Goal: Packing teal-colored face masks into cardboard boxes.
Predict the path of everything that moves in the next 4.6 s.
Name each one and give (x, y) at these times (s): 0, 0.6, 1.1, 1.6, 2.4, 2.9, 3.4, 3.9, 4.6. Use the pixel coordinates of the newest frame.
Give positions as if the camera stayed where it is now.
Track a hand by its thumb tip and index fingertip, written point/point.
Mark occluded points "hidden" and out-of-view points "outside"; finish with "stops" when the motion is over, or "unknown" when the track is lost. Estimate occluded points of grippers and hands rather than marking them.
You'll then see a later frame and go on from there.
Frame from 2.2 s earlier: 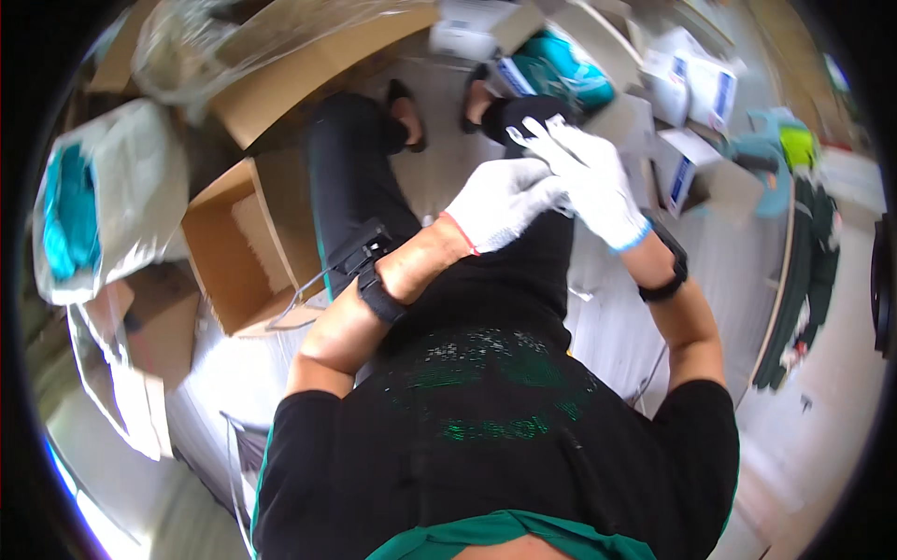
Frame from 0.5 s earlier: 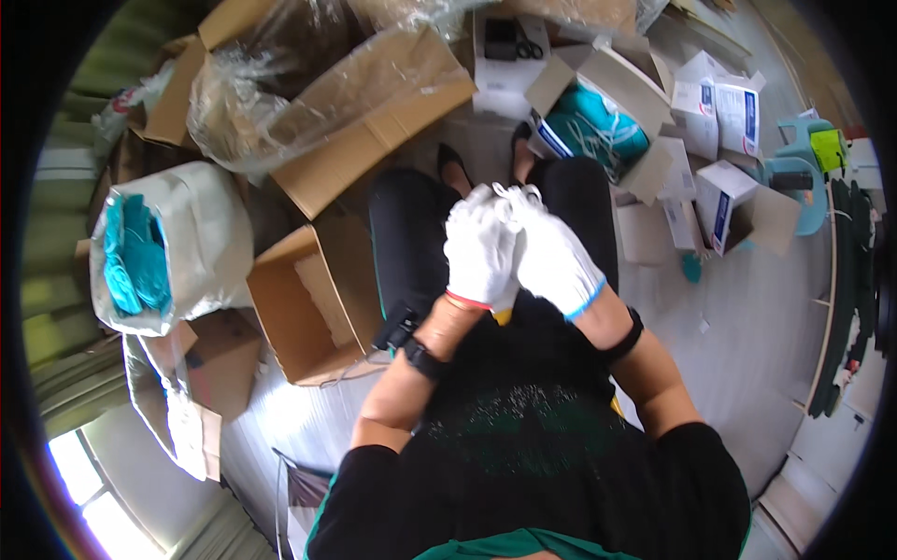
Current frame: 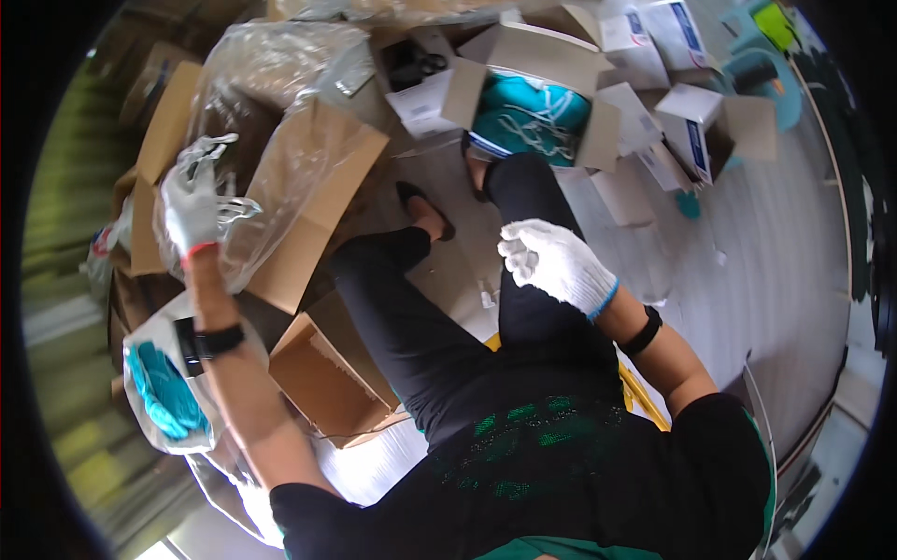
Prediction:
teal face mask: hidden (515, 102) (510, 107) (523, 80) (325, 192) (353, 215) (399, 202) (363, 224) (332, 269)
teal face mask: hidden hidden hidden (519, 96) (458, 118) (488, 218) (488, 218) (488, 218) (519, 229)
left hand: (205, 159)/(202, 155) (302, 216)/(256, 182) (299, 214)/(254, 179) (370, 149)/(335, 119) (292, 220)/(291, 206) (324, 230)/(327, 218) (365, 199)/(364, 186) (347, 232)/(354, 231) (332, 276)/(313, 279)
right hand: (525, 231)/(509, 235) (519, 132)/(511, 114) (529, 112)/(528, 102) (553, 79)/(549, 70) (525, 140)/(517, 129) (504, 176)/(492, 173) (423, 196)/(412, 186) (451, 236)/(452, 239) (496, 252)/(491, 249)

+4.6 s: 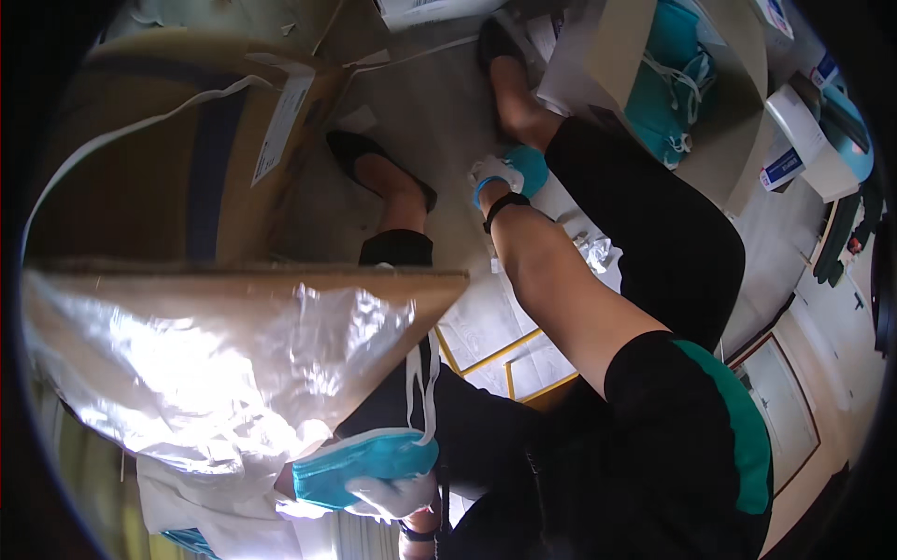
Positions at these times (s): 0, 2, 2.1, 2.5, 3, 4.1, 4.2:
teal face mask: (364, 465) (477, 517) (482, 522) (573, 506) (582, 354) (547, 428) (544, 438)
bunch of white elastic straps: hidden hidden hidden (550, 483) hidden (566, 425) (562, 431)
left hand: (363, 463)/(325, 456) (461, 522)/(457, 515) (464, 527)/(460, 520) (487, 529)/(494, 480) (476, 322)/(436, 296) (562, 434)/(576, 398) (554, 445)/(573, 406)
right hand: (488, 190)/(478, 182) (628, 417)/(636, 402) (633, 412)/(658, 389) (576, 517)/(554, 500) (548, 452)/(542, 417) (587, 433)/(600, 421) (594, 445)/(610, 430)

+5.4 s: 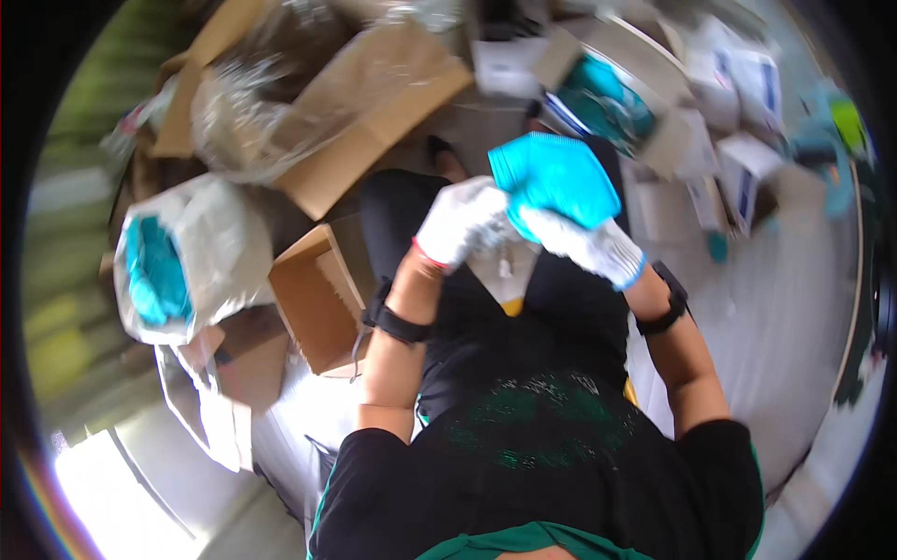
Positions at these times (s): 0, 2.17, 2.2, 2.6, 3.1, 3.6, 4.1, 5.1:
bunch of white elastic straps: (493, 232) (510, 162) (512, 161) (509, 155) (532, 173) (505, 285) (558, 309) (563, 335)
left hand: (504, 197)/(515, 193) (497, 195)/(498, 183) (497, 194)/(497, 186) (508, 177)/(495, 162) (498, 209)/(507, 230) (510, 261)/(501, 294) (531, 300)/(524, 321) (548, 320)/(529, 337)
right hand: (533, 216)/(528, 216) (514, 134)/(478, 129) (514, 136)/(478, 130) (525, 126)/(484, 119) (580, 123)/(563, 120) (478, 259)/(459, 246) (532, 286)/(542, 310) (563, 329)/(561, 328)

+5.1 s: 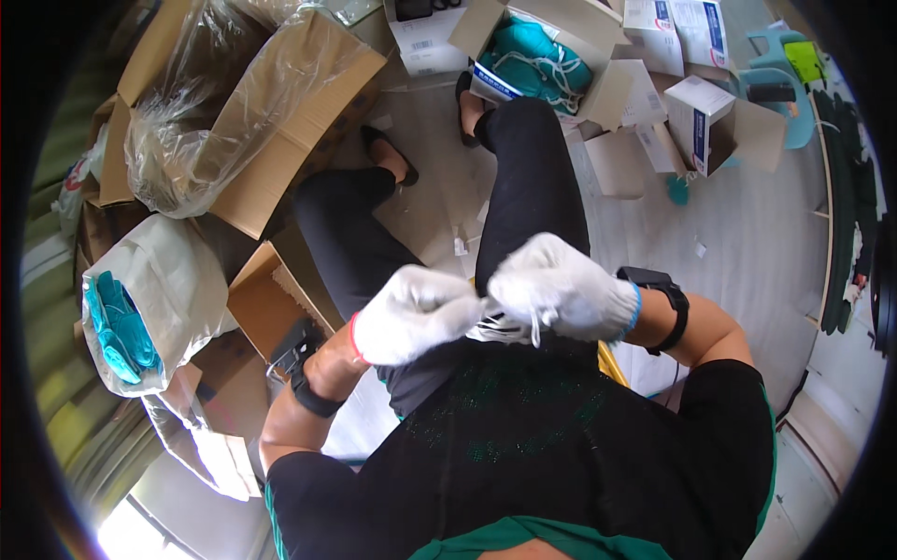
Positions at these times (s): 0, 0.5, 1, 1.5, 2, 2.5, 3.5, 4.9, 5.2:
bunch of white elastic straps: (502, 323) (509, 366) (542, 189) (517, 241) (494, 205) (520, 306) (616, 128) hidden hidden
left hand: (480, 312)/(466, 332) (422, 388)/(406, 396) (347, 248)/(374, 260) (503, 230)/(491, 224) (491, 227)/(491, 213) (505, 329)/(506, 340) (283, 336)/(289, 335) (230, 90)/(218, 71) (353, 131)/(358, 116)
right hand: (498, 317)/(499, 315) (549, 361)/(588, 375) (564, 181)/(555, 202) (500, 216)/(509, 231) (505, 219)/(511, 220) (523, 302)/(559, 303) (623, 76)/(616, 91) (561, 105)/(554, 106) (540, 98)/(545, 104)

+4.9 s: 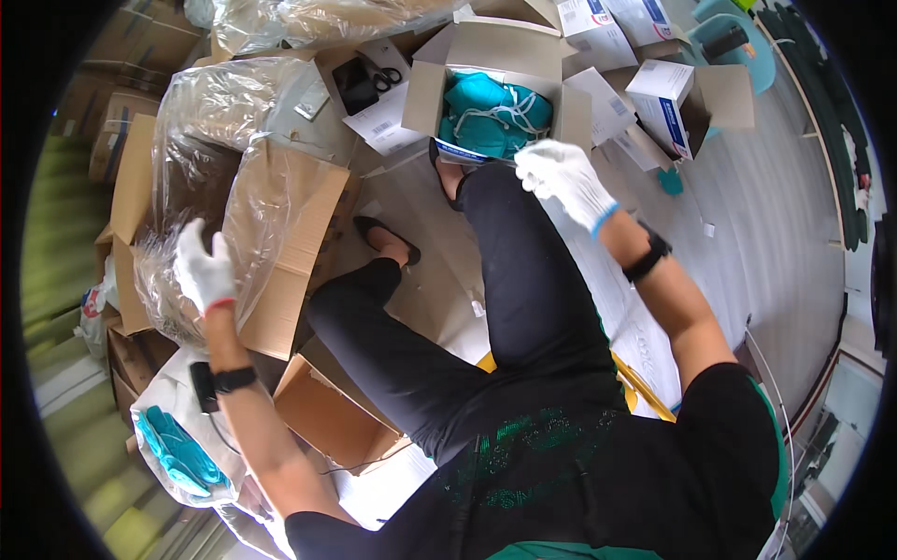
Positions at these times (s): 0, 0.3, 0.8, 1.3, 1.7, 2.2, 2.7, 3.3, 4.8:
stack of teal face masks: (485, 133) (485, 133) (482, 123) (482, 121) (512, 126) (477, 253) (465, 346) (386, 327) (418, 295)
left hand: (216, 236)/(198, 220) (340, 252)/(339, 239) (381, 255)/(383, 246) (398, 273)/(401, 264) (431, 245)/(435, 232) (470, 200)/(458, 177) (449, 247)/(442, 231) (368, 250)/(392, 236) (423, 216)/(415, 211)
right hand: (525, 162)/(519, 165) (508, 145)/(515, 148) (505, 128)/(516, 133) (501, 128)/(509, 132) (527, 125)/(525, 127) (530, 177)/(521, 156) (511, 193)/(500, 160) (472, 206)/(455, 187) (471, 192)/(500, 209)

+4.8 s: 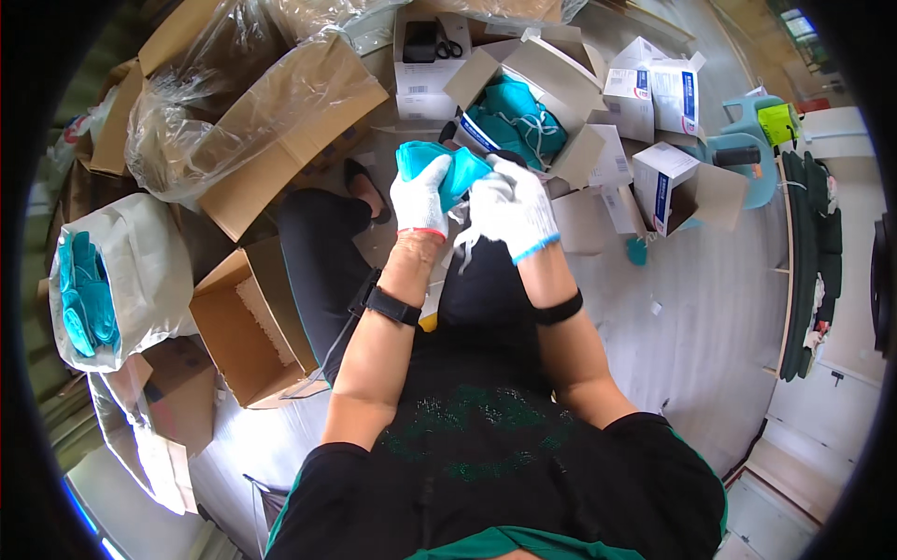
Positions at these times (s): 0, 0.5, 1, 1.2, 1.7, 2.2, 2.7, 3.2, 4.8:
stack of teal face masks: (446, 168) (382, 185) (404, 221) (404, 201) (366, 169) (349, 172) (350, 174) (403, 188) (325, 233)
left hand: (438, 154)/(431, 151) (393, 186)/(389, 187) (373, 202)/(401, 200) (414, 201)/(428, 213) (322, 175)/(331, 168) (309, 173)/(319, 167) (330, 159)/(327, 159) (415, 211)/(417, 206) (284, 205)/(293, 226)
right hand: (487, 155)/(504, 178) (420, 167)/(420, 162) (499, 87)/(494, 85) (433, 179)/(425, 171) (408, 199)/(397, 192) (369, 225)/(355, 190) (388, 186)/(377, 181) (432, 175)/(429, 169) (381, 302)/(400, 294)

